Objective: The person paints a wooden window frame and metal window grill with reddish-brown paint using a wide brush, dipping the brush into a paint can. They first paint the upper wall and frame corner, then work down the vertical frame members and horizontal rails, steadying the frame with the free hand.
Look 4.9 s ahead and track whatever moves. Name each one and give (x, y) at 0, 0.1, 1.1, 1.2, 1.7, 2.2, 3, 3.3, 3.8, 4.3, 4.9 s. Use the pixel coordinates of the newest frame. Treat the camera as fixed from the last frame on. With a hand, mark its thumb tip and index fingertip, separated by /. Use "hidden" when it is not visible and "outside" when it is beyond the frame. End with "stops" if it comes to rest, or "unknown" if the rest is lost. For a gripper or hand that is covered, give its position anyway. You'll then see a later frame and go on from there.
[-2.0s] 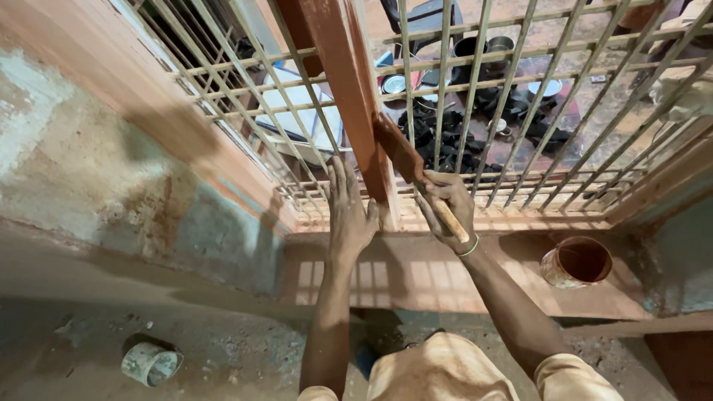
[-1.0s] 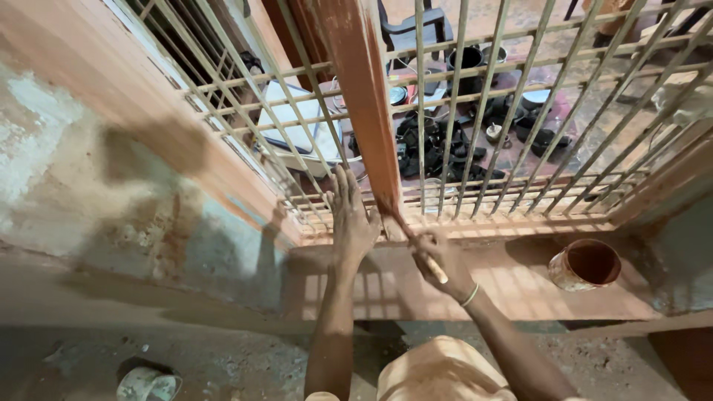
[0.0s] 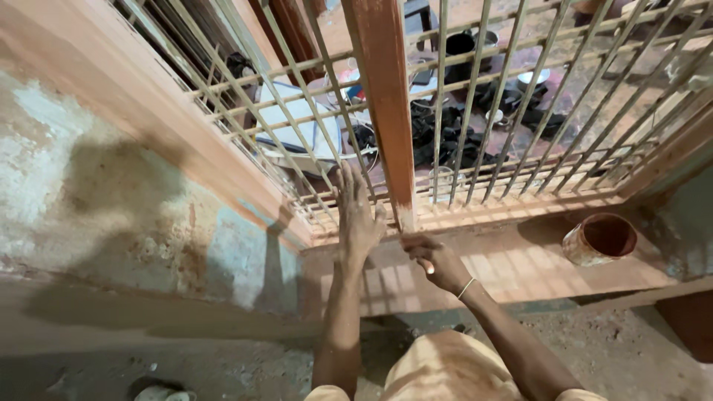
wide paintbrush with wooden handle: (411, 247) (416, 235) (412, 208) (419, 197) (407, 225) (402, 232) (414, 248) (418, 195) (413, 220) (411, 250) (412, 211)
right hand: (417, 247)/(405, 242) (420, 242)/(407, 235) (412, 229)/(403, 214) (417, 221)/(416, 201) (398, 239)/(390, 225) (402, 247)/(387, 231) (415, 240)/(419, 226) (417, 233)/(422, 210) (415, 232)/(420, 222) (415, 237)/(418, 234) (414, 238)/(419, 218)

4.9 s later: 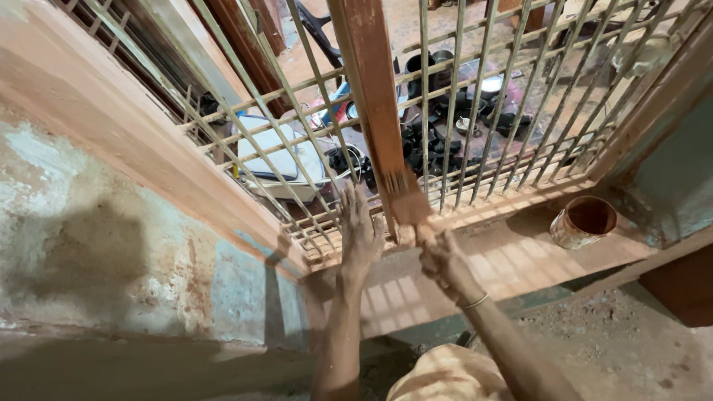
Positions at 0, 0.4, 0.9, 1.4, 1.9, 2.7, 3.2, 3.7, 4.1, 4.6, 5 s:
wide paintbrush with wooden handle: (416, 215) (416, 219) (419, 271) (412, 210) (419, 199) (415, 198) (416, 243) (413, 245) (408, 205) (421, 247) (413, 216)
right hand: (422, 240)/(422, 221) (422, 248)/(422, 225) (421, 251)/(423, 249) (419, 248)/(419, 219) (424, 244)/(425, 206) (420, 249)/(421, 212) (421, 254)/(420, 231) (418, 256)/(418, 231) (419, 252)/(418, 216) (424, 255)/(424, 230) (425, 250)/(422, 227)

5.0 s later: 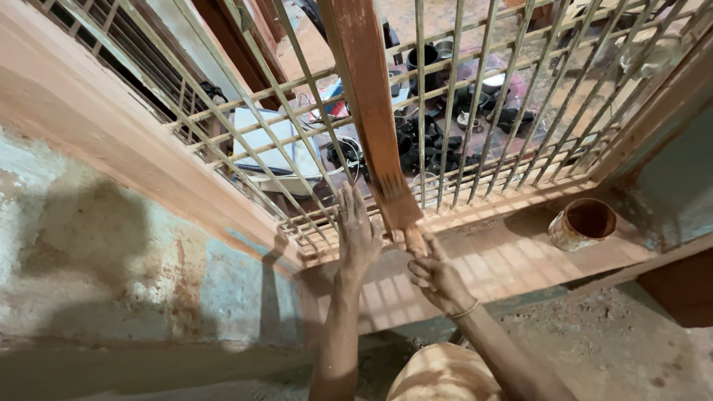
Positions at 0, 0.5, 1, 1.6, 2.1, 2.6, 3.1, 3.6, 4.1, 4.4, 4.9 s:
wide paintbrush with wooden handle: (407, 219) (410, 209) (410, 250) (408, 275) (401, 228) (410, 246) (416, 287) (409, 216) (414, 270) (435, 254) (425, 191)
left hand: (374, 218)/(352, 186) (373, 220)/(352, 187) (371, 222)/(348, 190) (373, 222)/(350, 191) (377, 232)/(356, 201) (382, 249)/(365, 221) (378, 245)/(362, 218) (374, 249)/(358, 222) (379, 253)/(359, 226) (383, 242)/(360, 214) (367, 219)/(345, 182)
right hand: (418, 255)/(416, 231) (415, 257)/(415, 222) (413, 261)/(414, 235) (408, 262)/(399, 252) (404, 264)/(407, 230) (410, 265)/(411, 238) (408, 267)/(403, 263) (409, 255)/(414, 218) (420, 283)/(419, 260) (442, 281)/(439, 261) (437, 254)/(437, 219)

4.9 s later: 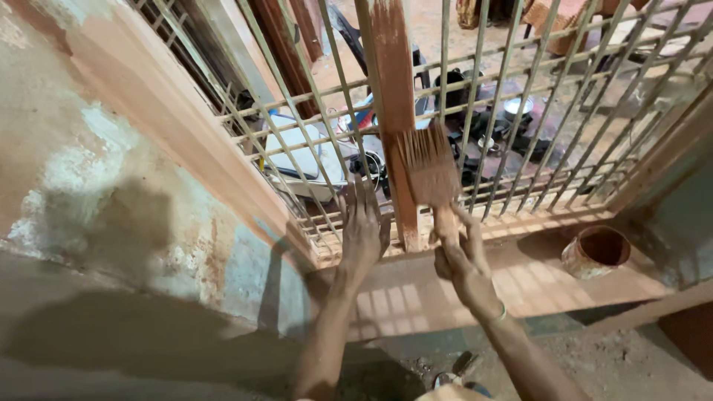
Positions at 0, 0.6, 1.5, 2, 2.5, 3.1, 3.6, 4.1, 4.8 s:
wide paintbrush with wooden handle: (438, 196) (427, 219) (421, 185) (422, 223) (421, 275) (420, 251) (420, 193) (426, 243) (453, 176)
left hand: (383, 219)/(366, 182) (384, 215)/(365, 180) (387, 218)/(370, 185) (385, 217)/(367, 185) (383, 218)/(366, 188) (387, 219)/(372, 187) (380, 219)/(371, 186) (382, 218)/(367, 187) (401, 216)/(384, 185)
right hand: (444, 254)/(447, 222) (429, 251)/(433, 225) (423, 248)/(428, 212) (427, 254)/(428, 229) (427, 263)/(427, 251) (425, 254)/(427, 240) (420, 248)/(425, 215) (429, 264)/(429, 238) (474, 210)/(466, 179)

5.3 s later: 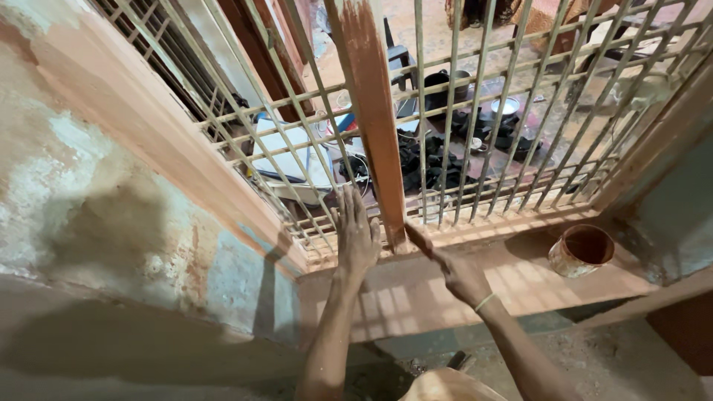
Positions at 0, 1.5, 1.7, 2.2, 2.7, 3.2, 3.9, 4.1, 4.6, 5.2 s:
wide paintbrush with wooden handle: (429, 248) (364, 246) (364, 249) (360, 216) (361, 195) (363, 257) (364, 264) (362, 228) (365, 257) (381, 199)
left hand: (374, 219)/(353, 188) (347, 207)/(329, 178) (347, 208)/(328, 178) (343, 209)/(321, 177) (343, 207)/(326, 176) (346, 206)/(333, 178) (348, 207)/(330, 179) (350, 205)/(335, 178) (355, 213)/(339, 182) (355, 213)/(339, 182)
right hand: (437, 256)/(424, 238) (360, 245)/(378, 224) (361, 241)/(373, 226) (354, 231)/(372, 208) (352, 228)/(366, 201) (361, 244)/(372, 233) (364, 248)/(377, 239) (355, 242)/(374, 219) (366, 250)/(378, 237) (369, 248)/(388, 218)

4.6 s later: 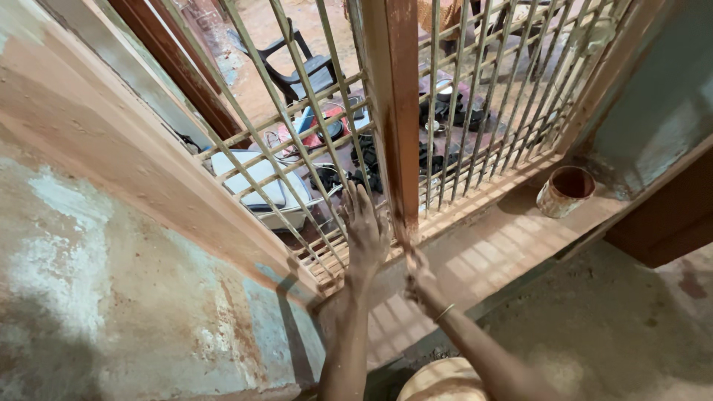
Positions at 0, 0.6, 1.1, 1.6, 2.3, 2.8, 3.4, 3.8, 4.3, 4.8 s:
wide paintbrush with wooden handle: (409, 254) (420, 187) (437, 197) (427, 257) (403, 222) (417, 178) (424, 188) (435, 244) (441, 151) (454, 221)
left hand: (383, 212)/(358, 185) (385, 213)/(359, 185) (401, 203)/(375, 177) (385, 214)/(354, 191) (373, 218)/(348, 191) (375, 214)/(355, 188) (388, 209)/(365, 180) (390, 207)/(361, 184) (403, 204)/(380, 179) (408, 210)/(380, 182)
right hand: (411, 246)/(412, 230) (425, 240)/(432, 204) (452, 239)/(444, 206) (435, 255)/(427, 239) (406, 234)/(418, 206) (415, 240)/(425, 204) (429, 254)/(430, 217) (438, 257)/(430, 232) (467, 221)/(450, 190) (464, 233)/(446, 219)

